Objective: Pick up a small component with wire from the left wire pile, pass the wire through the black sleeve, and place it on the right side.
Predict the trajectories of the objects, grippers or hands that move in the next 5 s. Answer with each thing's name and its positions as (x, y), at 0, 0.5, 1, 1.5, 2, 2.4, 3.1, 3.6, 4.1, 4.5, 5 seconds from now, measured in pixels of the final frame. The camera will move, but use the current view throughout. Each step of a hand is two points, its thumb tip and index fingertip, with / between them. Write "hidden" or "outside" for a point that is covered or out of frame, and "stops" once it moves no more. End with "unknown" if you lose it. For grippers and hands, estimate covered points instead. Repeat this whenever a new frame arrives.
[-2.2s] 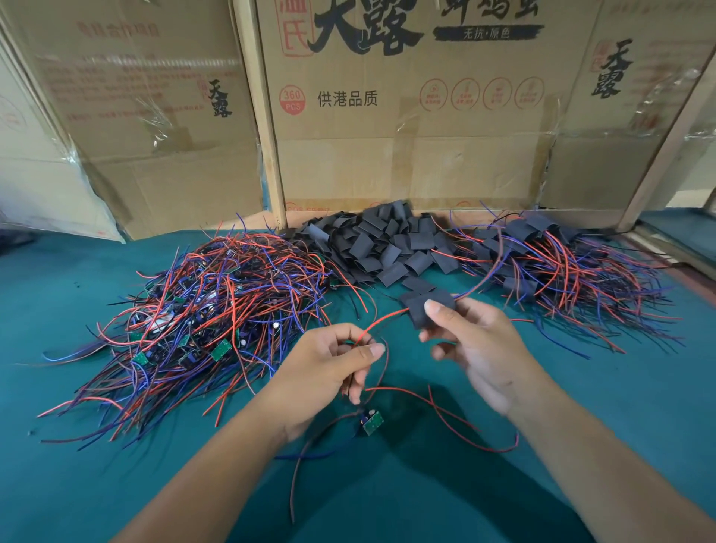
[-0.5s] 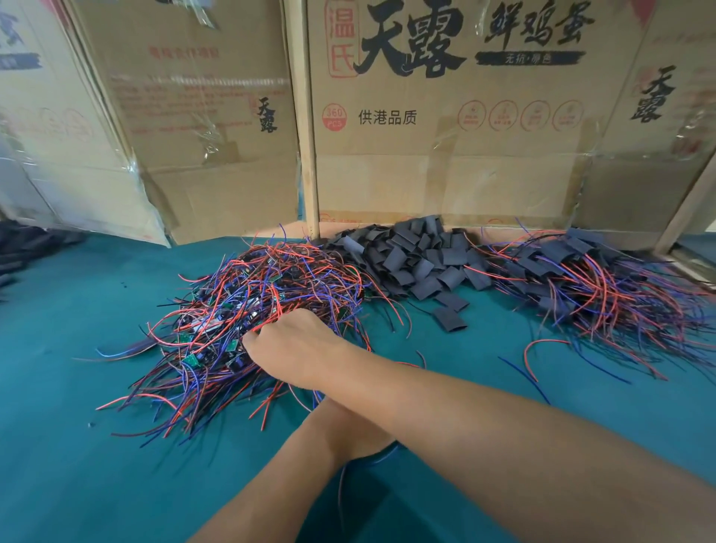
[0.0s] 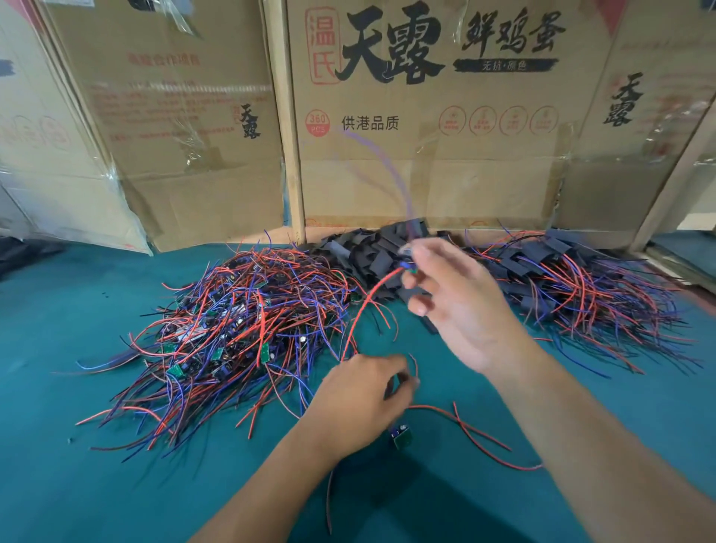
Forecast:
small circuit board with wires: (407, 260) (484, 292) (408, 348) (390, 337) (383, 327) (368, 325) (290, 298) (304, 302) (319, 312) (377, 329) (391, 330)
flat black sleeve: hidden hidden hidden hidden hidden hidden hidden hidden (364, 251) (399, 332) (422, 344)
left hand: (419, 377)/(407, 385) (366, 339)/(370, 353) (409, 350)/(417, 350) (388, 326)/(394, 340) (380, 324)/(387, 327) (369, 316)/(369, 326) (282, 285)/(293, 310) (296, 289)/(304, 316) (312, 294)/(321, 318) (378, 311)/(393, 330) (389, 320)/(398, 332)
right hand: (409, 254)/(409, 254) (490, 277)/(467, 288) (405, 331)/(389, 349) (397, 359)/(391, 370) (401, 368)/(403, 376) (402, 366)/(407, 375) (420, 307)/(433, 309) (346, 256)/(360, 261) (369, 253)/(376, 262) (400, 345)/(391, 365) (427, 354)/(422, 343)

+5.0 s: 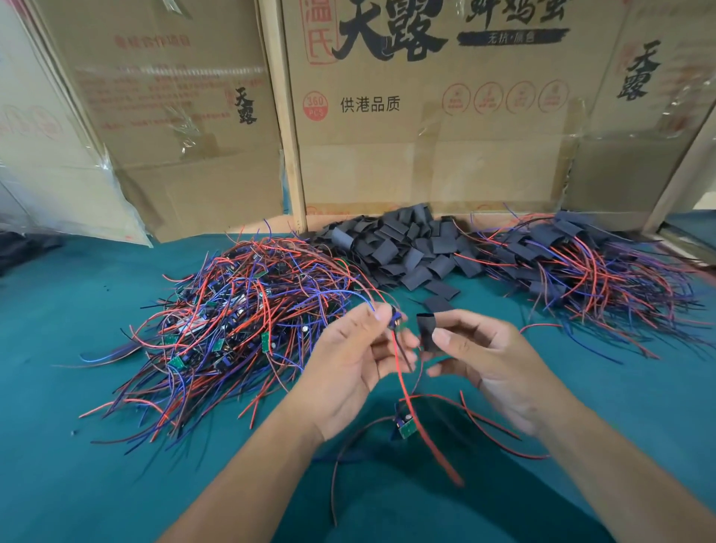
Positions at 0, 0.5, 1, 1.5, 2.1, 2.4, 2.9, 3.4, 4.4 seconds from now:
small circuit board with wires: (394, 318) (321, 280) (325, 282) (333, 285) (373, 305) (385, 315) (409, 335) (412, 341) (409, 348)
flat black sleeve: (426, 331) (447, 370) (456, 357) (460, 354) (442, 351) (438, 357) (439, 346) (437, 347) (432, 353)
left hand: (392, 307)/(402, 320) (311, 277)/(321, 282) (316, 278)/(323, 285) (326, 280)/(330, 286) (378, 306)/(375, 307) (391, 320)/(386, 317) (401, 328)/(407, 337) (406, 337)/(409, 340) (403, 343)/(400, 356)
right hand: (431, 342)/(426, 330) (451, 381)/(438, 372) (465, 358)/(429, 359) (469, 350)/(429, 355) (432, 364)/(429, 351) (425, 371)/(424, 343) (428, 357)/(429, 339) (431, 362)/(429, 340) (423, 364)/(420, 338)

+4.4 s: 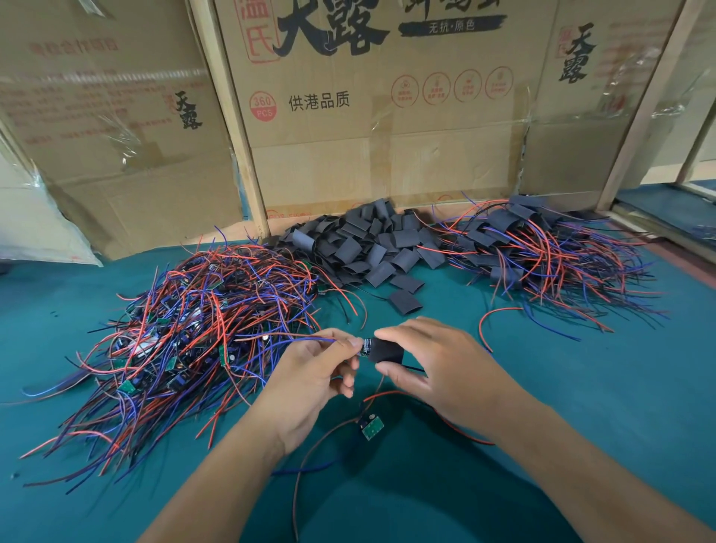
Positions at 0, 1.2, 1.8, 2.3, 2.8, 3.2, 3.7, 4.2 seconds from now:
small circuit board with wires: (367, 347) (408, 324) hidden hidden hidden hidden hidden hidden
flat black sleeve: (386, 350) (408, 324) (484, 239) (525, 194) stops
small circuit board with wires: hidden hidden hidden (218, 355) (220, 352) (251, 301) (445, 249) (341, 319)
left hand: (360, 342)/(358, 356) (371, 344)/(369, 354) (359, 344)/(360, 346) (355, 343)/(360, 344) (340, 359)/(344, 351) (373, 380)/(378, 385) (346, 334)/(354, 344) (350, 320)/(355, 318)
right hand: (380, 362)/(378, 335) (402, 326)/(401, 326) (527, 189)/(550, 190) (306, 254)/(312, 262) (210, 366)/(246, 350) (247, 309)/(258, 315) (429, 267)/(444, 275) (371, 333)/(369, 323)

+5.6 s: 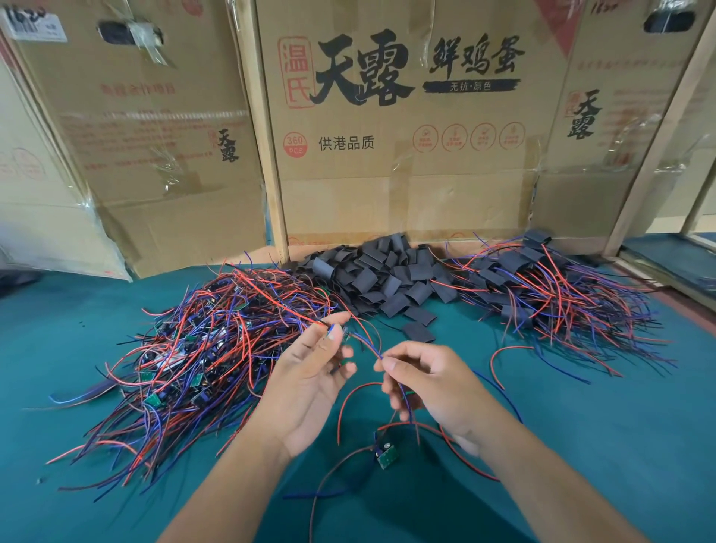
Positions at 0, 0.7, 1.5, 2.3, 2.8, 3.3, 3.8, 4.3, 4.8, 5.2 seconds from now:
small circuit board with wires: (337, 333) (293, 314) (313, 328) (366, 357) (380, 368) (360, 350) (287, 307) (283, 311) stops
flat black sleeve: hidden hidden hidden (383, 353) (394, 370) (421, 351) (370, 423) (362, 405) (369, 401) (368, 399)
left hand: (342, 333)/(353, 317) (291, 313)/(298, 298) (324, 328)/(331, 327) (367, 349)/(377, 346) (381, 361)/(391, 356) (364, 343)/(376, 341) (282, 300)/(299, 296) (279, 301)/(294, 299) stops
right hand: (386, 362)/(379, 374) (369, 362)/(393, 372) (346, 284)/(354, 293) (390, 341)/(391, 360) (388, 358)/(372, 356) (414, 360)/(411, 331) (374, 449)/(363, 420) (360, 433)/(353, 391) (365, 422)/(359, 385) (364, 418)/(359, 385)

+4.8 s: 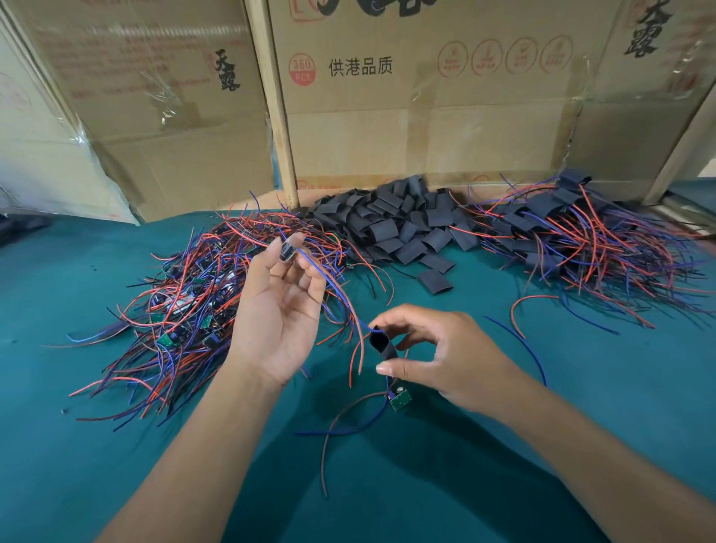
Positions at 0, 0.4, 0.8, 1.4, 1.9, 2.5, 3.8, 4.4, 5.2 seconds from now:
small circuit board with wires: (288, 251) (288, 250) (291, 252) (289, 253) (303, 258) (401, 295) (417, 311) (422, 319) (569, 154)
flat black sleeve: (383, 345) (382, 343) (379, 350) (378, 353) (384, 344) (422, 303) (421, 312) (425, 320) (569, 154)
left hand: (283, 240)/(298, 241) (284, 241)/(298, 241) (287, 244)/(302, 242) (285, 243)/(294, 248) (299, 250)/(304, 251) (389, 297)/(399, 288) (394, 315)/(388, 309) (398, 322)/(398, 320) (380, 301)/(382, 311)
right hand: (378, 366)/(372, 329) (377, 362)/(372, 329) (376, 371)/(366, 337) (375, 377)/(367, 341) (378, 366)/(374, 333) (405, 316)/(403, 273) (421, 309)/(414, 322) (419, 320)/(415, 334) (560, 154)/(564, 158)

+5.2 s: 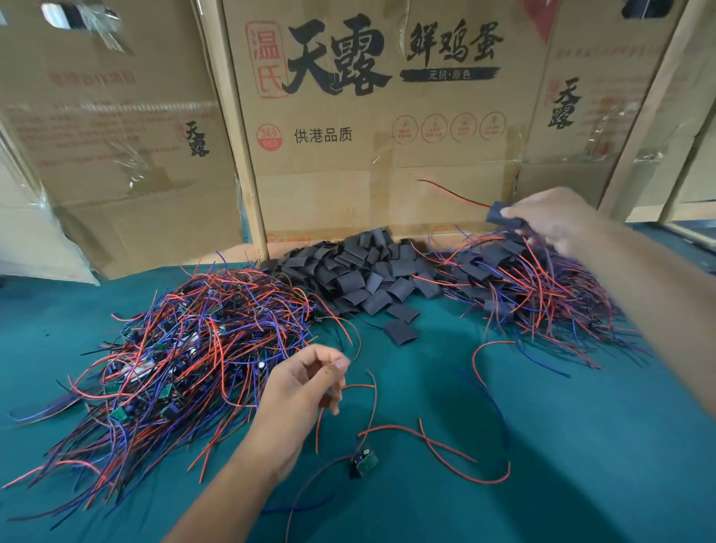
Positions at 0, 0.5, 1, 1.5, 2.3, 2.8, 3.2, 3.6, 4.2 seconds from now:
small circuit board with wires: (507, 216) (514, 227) (521, 239) stops
flat black sleeve: (507, 216) (514, 227) (521, 239) stops
small circuit board with wires: hidden hidden hidden hidden (342, 226) (430, 293) (359, 363) (341, 354) (328, 349)
left hand: (343, 361)/(344, 372) (345, 361)/(344, 375) (374, 411)/(360, 418) (357, 413)/(327, 426) (367, 402)/(353, 410) (308, 347)/(315, 361) (365, 368)/(375, 364) (345, 354)/(356, 356) (334, 349)/(344, 355)
right hand: (501, 213)/(505, 216) (511, 220)/(527, 212) (278, 318)/(278, 329) (228, 296)/(212, 305) (339, 230)/(336, 239) (433, 288)/(406, 304) (361, 344)/(350, 376) (346, 380)/(352, 385) (356, 376)/(347, 387)

